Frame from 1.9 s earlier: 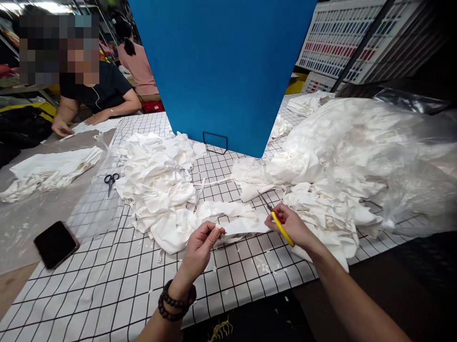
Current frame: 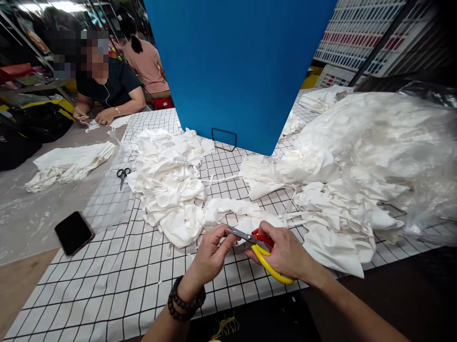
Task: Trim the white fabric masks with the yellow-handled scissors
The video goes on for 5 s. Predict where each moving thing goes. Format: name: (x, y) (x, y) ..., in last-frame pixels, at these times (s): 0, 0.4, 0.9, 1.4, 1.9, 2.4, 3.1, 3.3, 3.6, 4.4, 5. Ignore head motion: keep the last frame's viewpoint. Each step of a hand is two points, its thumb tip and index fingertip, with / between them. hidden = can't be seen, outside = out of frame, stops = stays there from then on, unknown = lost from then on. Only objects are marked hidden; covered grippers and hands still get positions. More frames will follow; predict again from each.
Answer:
yellow and red handled scissors: (260, 247) (259, 246) (293, 219) (277, 223) (281, 250) (248, 233) (262, 241) (261, 244) (261, 246) (262, 250) (299, 217)
white fabric mask: (232, 217) (232, 217) (240, 218) (222, 217) (225, 223) (218, 223) (215, 221) (215, 224) (214, 223) (215, 223) (175, 204)
left hand: (236, 236)/(240, 242) (235, 236)/(238, 243) (222, 228)/(225, 231) (186, 223)/(184, 222) (255, 241)/(257, 250) (230, 241)/(232, 252) (235, 238)/(240, 242) (235, 239)/(240, 245) (236, 241)/(241, 250) (235, 243)/(240, 252) (169, 165)/(160, 164)
right hand: (249, 253)/(267, 244) (250, 251)/(266, 244) (275, 224)/(283, 219) (266, 225)/(274, 218) (261, 247)/(271, 237) (237, 233)/(246, 222) (252, 250)/(262, 236) (253, 251)/(263, 239) (257, 252)/(264, 243) (253, 254)/(266, 246) (304, 218)/(304, 214)

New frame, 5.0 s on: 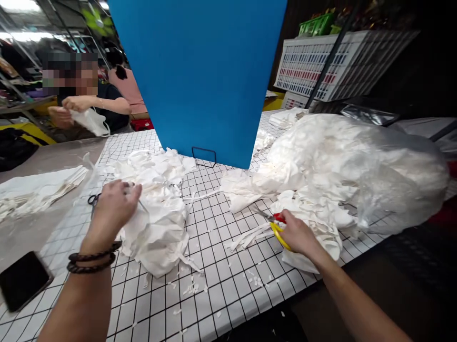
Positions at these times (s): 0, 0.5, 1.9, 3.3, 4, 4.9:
yellow and red handled scissors: (275, 225) (229, 275) (240, 240) (236, 239) (216, 237) (250, 264)
white fabric mask: hidden (261, 223) (240, 239) (233, 236) (233, 237) (227, 239)
left hand: (144, 188)/(135, 187) (242, 217)/(242, 229) (222, 255)/(230, 271) (220, 262)/(226, 269) (219, 271)/(227, 282) (224, 260)/(231, 270)
right hand: (279, 226)/(279, 222) (237, 271)/(233, 261) (237, 244)/(240, 235) (231, 246)/(236, 235) (209, 253)/(215, 235) (244, 275)/(252, 257)

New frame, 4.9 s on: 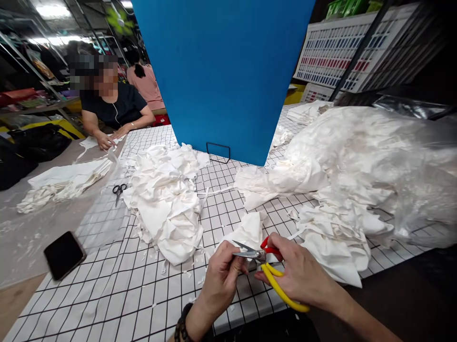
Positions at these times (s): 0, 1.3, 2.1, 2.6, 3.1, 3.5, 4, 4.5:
yellow and red handled scissors: (268, 263) (287, 255) (257, 260) (269, 272) (252, 252) (268, 263) (264, 265) (265, 267)
white fabric mask: (245, 236) (249, 239) (218, 239) (220, 244) (212, 244) stops
left hand: (242, 256)/(249, 266) (237, 255)/(244, 261) (207, 258)/(205, 260) (251, 265)/(253, 274) unknown
right hand: (262, 273)/(270, 255) (269, 256)/(282, 251) (260, 262)/(261, 257) (259, 274)/(261, 265) (241, 255)/(250, 245) (264, 270)/(270, 255) (255, 272)/(265, 259) (258, 272)/(269, 263)

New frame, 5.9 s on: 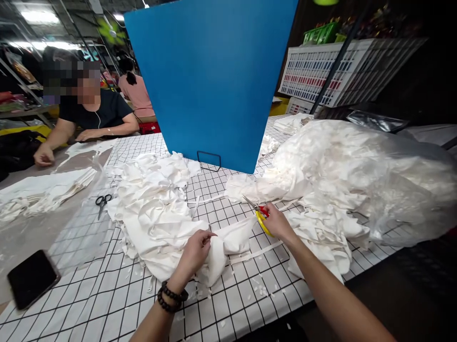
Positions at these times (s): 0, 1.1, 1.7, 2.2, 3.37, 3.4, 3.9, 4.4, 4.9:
yellow and red handled scissors: (260, 215) (254, 240) (232, 237) (247, 247) (256, 271) (256, 271) (255, 271) (246, 253) (238, 238)
white fabric mask: (227, 245) (225, 254) (216, 253) (218, 249) (220, 245) (220, 245) (220, 245) (220, 254) (200, 252)
left hand: (208, 242)/(218, 238) (209, 232)/(218, 238) (215, 262)/(223, 273) (221, 253)/(230, 260) (229, 262)/(235, 274) (229, 262)/(235, 274) (230, 262)/(236, 272) (203, 254)/(208, 265) (195, 245)/(195, 250)
right hand: (263, 219)/(264, 214) (244, 246)/(248, 237) (228, 240)/(231, 230) (237, 252)/(245, 242) (247, 279)/(258, 265) (247, 278)/(259, 265) (249, 273)/(261, 267) unknown

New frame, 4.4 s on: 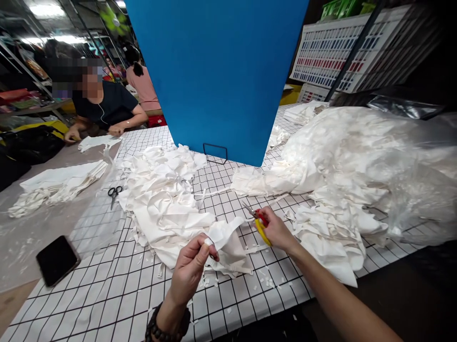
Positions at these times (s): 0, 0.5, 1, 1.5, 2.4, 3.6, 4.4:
yellow and red handled scissors: (252, 246) (244, 230) (252, 247) (232, 244) (250, 260) (270, 243) hidden
white fabric mask: (226, 245) (206, 243) (202, 236) (199, 236) (201, 237) (176, 219) (174, 221)
left hand: (209, 245)/(214, 256) (201, 236)/(201, 240) (228, 248)/(233, 254) (216, 250)/(223, 256) (224, 252)/(231, 262) (193, 202)/(186, 198) (325, 231)/(308, 237)

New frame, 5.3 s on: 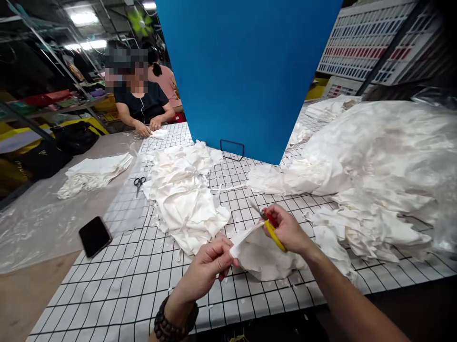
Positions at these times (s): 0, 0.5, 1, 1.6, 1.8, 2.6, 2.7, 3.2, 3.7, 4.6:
yellow and red handled scissors: (268, 224) (270, 212) (293, 262) (293, 265) (294, 266) (296, 227) (274, 225) (321, 196) (310, 240) (254, 233)
white fabric mask: (263, 253) (262, 257) (266, 251) (267, 254) (267, 255) (267, 248) (262, 249) (232, 223) (232, 214) (224, 217)
left hand: (236, 253)/(241, 267) (251, 249)/(260, 259) (262, 243)/(267, 252) (262, 245)/(268, 254) (263, 246)/(268, 257) (243, 239)/(250, 250) (233, 237)/(240, 249) (175, 192)/(174, 204) (266, 196)/(264, 213) (245, 242)/(248, 246)
right hand: (261, 225)/(267, 215) (258, 228)/(264, 215) (282, 272)/(297, 254) (280, 268)/(297, 259) (283, 267)/(300, 263) (284, 233)/(295, 228) (274, 232)/(282, 224) (304, 203)/(311, 203) (293, 238)/(297, 241) (242, 235)/(250, 224)

